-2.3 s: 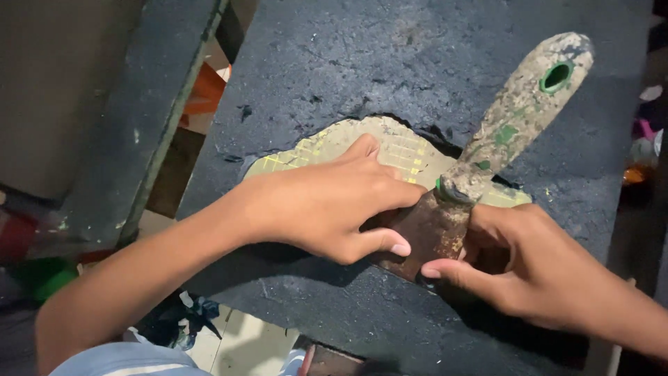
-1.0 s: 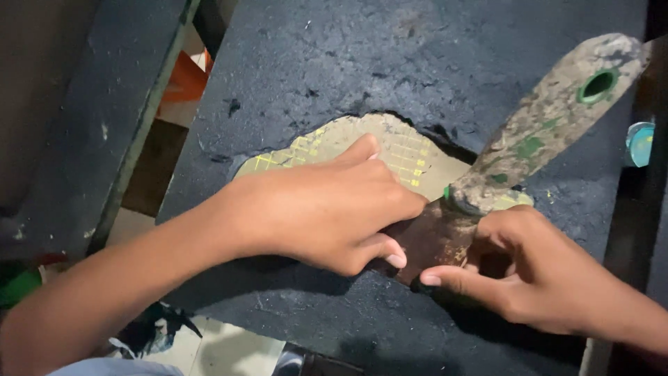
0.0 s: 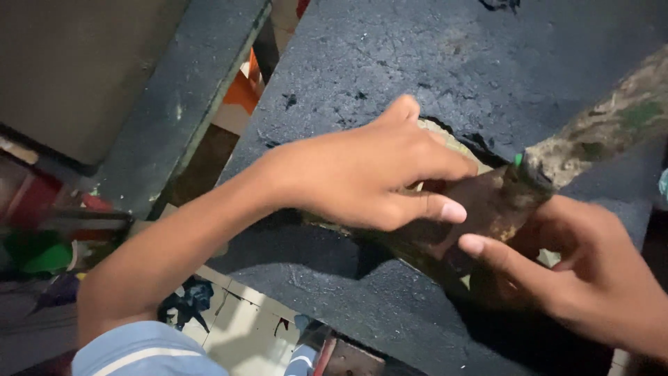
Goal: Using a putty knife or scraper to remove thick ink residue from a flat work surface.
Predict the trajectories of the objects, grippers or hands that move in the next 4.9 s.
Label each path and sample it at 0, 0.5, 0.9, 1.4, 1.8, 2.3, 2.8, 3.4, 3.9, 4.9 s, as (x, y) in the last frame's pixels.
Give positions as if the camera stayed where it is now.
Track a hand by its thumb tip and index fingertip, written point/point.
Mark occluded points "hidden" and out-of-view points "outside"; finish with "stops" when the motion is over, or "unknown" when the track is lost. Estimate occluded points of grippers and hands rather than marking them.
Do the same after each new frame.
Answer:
paint-crusted putty knife with green handle: (558, 159) (483, 151) (476, 153) (477, 148) (465, 145) (460, 149) (471, 142) (487, 133) (486, 152) (480, 145)
left hand: (463, 213)/(426, 205) (406, 226)/(376, 212) (403, 234)/(364, 203) (398, 211)/(361, 201) (391, 225)/(350, 201) (387, 228)/(347, 203) (418, 198)/(406, 208) (343, 248)/(352, 237) (336, 236)/(345, 242) (344, 233)/(344, 233)
right hand: (470, 248)/(479, 247) (421, 246)/(437, 244) (418, 240)/(415, 252) (411, 237)/(439, 246) (407, 244)/(431, 250) (408, 250)/(443, 255) (412, 276)/(423, 172) (371, 218)/(422, 200) (356, 219)/(416, 215) (371, 208)/(412, 212)

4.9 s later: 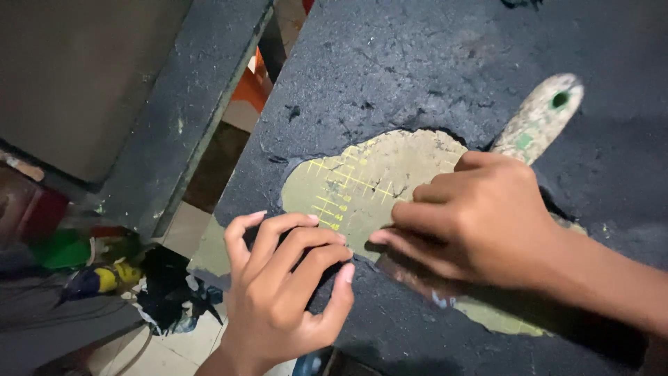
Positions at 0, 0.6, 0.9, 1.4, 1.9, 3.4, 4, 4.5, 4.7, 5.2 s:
paint-crusted putty knife with green handle: (493, 169) (524, 179) (502, 173) (480, 164) (473, 150) (445, 142) (469, 98) (439, 131) (429, 128) (410, 136)
left hand: (346, 263)/(346, 262) (380, 311)/(385, 285) (387, 318)/(383, 280) (316, 274)/(320, 260) (332, 254)/(333, 257) (300, 234)/(322, 250) (305, 234)/(320, 258) (306, 242)/(329, 265) (249, 300)/(254, 287) (286, 260)/(308, 254)
right hand: (375, 235)/(418, 238) (367, 228)/(430, 234) (358, 228)/(417, 234) (362, 226)/(414, 227) (349, 228)/(416, 221) (324, 208)/(382, 209) (334, 179)/(400, 177) (320, 204)/(370, 197) (316, 198)/(371, 202) (310, 196)/(363, 203)

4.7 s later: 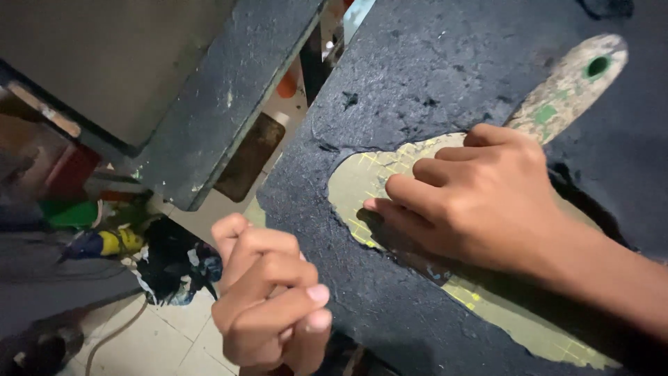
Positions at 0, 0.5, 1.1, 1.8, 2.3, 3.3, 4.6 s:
paint-crusted putty knife with green handle: (511, 141) (487, 146) (606, 135) outside (644, 240) outside (643, 250)
left hand: (320, 303)/(320, 288) (357, 264)/(368, 258) (396, 285)/(413, 277) (526, 307)/(502, 291) (504, 297)/(504, 253) (523, 296)/(541, 286) (562, 328)/(518, 298)
right hand: (370, 198)/(429, 210) (366, 195)/(419, 210) (407, 188)/(494, 163) (550, 310)/(562, 266) (506, 282)/(524, 272) (553, 336)/(593, 348) (550, 341)/(552, 341)

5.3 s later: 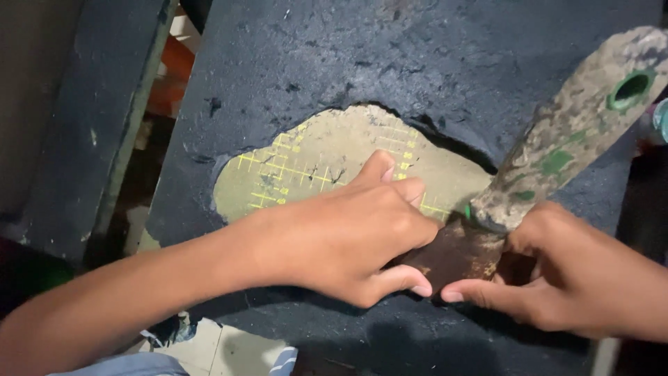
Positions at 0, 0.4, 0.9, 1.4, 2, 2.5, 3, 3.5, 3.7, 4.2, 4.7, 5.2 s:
paint-crusted putty knife with green handle: (511, 193) (507, 195) (526, 190) (498, 206) (502, 197) (494, 201) (526, 236) (500, 314) (440, 319) (431, 281) (405, 252) (403, 253)
left hand: (426, 292)/(393, 260) (432, 286)/(401, 276) (482, 270)/(427, 262) (476, 306)/(411, 276) (489, 287)/(440, 285) (464, 310)/(396, 274) (474, 313)/(430, 290) (455, 202)/(510, 120) (454, 183)/(496, 115) (465, 127)/(467, 122) (465, 124)/(459, 108) (467, 116)/(461, 104)
right hand: (448, 298)/(534, 309) (449, 296)/(537, 306) (474, 283)/(549, 292) (470, 304)/(539, 290) (469, 289)/(532, 284) (463, 306)/(536, 286) (485, 306)/(460, 306) (501, 250)/(503, 244) (499, 244)/(483, 240) (453, 187)/(467, 191) (468, 162)/(457, 172) (470, 164)/(449, 167)

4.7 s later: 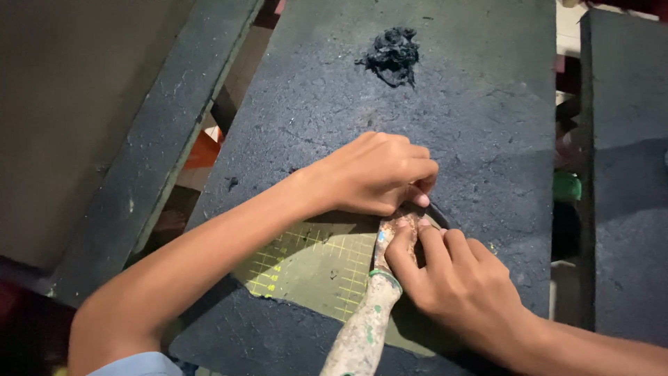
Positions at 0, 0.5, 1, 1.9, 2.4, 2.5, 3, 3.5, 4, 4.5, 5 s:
paint-crusted putty knife with green handle: (378, 298) (376, 298) (387, 304) (396, 314) (398, 306) (398, 305) (426, 350) (400, 304) (454, 371) (454, 352) (448, 334)
left hand: (421, 200)/(416, 188) (422, 194)/(417, 186) (425, 184)/(419, 183) (448, 211)/(438, 201) (450, 199)/(437, 195) (449, 198)/(438, 195) (447, 205)/(438, 199) (449, 198)/(438, 194) (481, 192)/(522, 160) (450, 224)/(461, 218) (451, 217)/(455, 211)
right hand: (419, 228)/(413, 235) (421, 229)/(407, 232) (440, 245)/(449, 266) (430, 247)/(434, 252) (449, 235)/(444, 249) (447, 233)/(444, 247) (449, 273)/(449, 282) (448, 240)/(450, 252) (477, 281)/(471, 289) (473, 278)/(471, 273) (478, 254)/(471, 261)

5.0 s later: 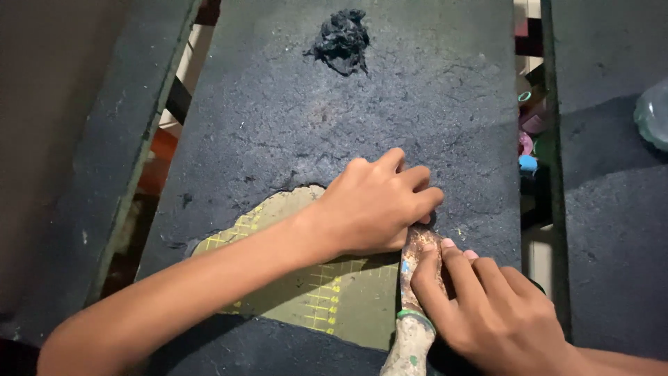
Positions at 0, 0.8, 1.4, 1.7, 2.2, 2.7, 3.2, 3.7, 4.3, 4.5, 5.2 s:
paint-crusted putty knife with green handle: (412, 336) (430, 360) (424, 366) (429, 367) (440, 350) (437, 357) (440, 352) (442, 349) (434, 352) (428, 354) (436, 365)
left hand: (415, 208)/(418, 202) (427, 219)/(421, 211) (431, 238)/(426, 230) (434, 216)/(431, 217) (421, 205)/(432, 209) (445, 216)/(475, 198) (432, 218)/(423, 216) (441, 211)/(422, 209) (434, 204)/(417, 207) (436, 200)/(430, 197) (376, 212)/(369, 189)
right hand: (437, 248)/(432, 256) (452, 267)/(451, 283) (445, 277)/(450, 282) (453, 275)/(452, 280) (452, 255)/(452, 264) (454, 262)/(454, 276) (466, 257)/(450, 267) (464, 251)/(453, 264) (450, 266)/(465, 292) (452, 267)/(459, 285) (413, 316)/(391, 282)

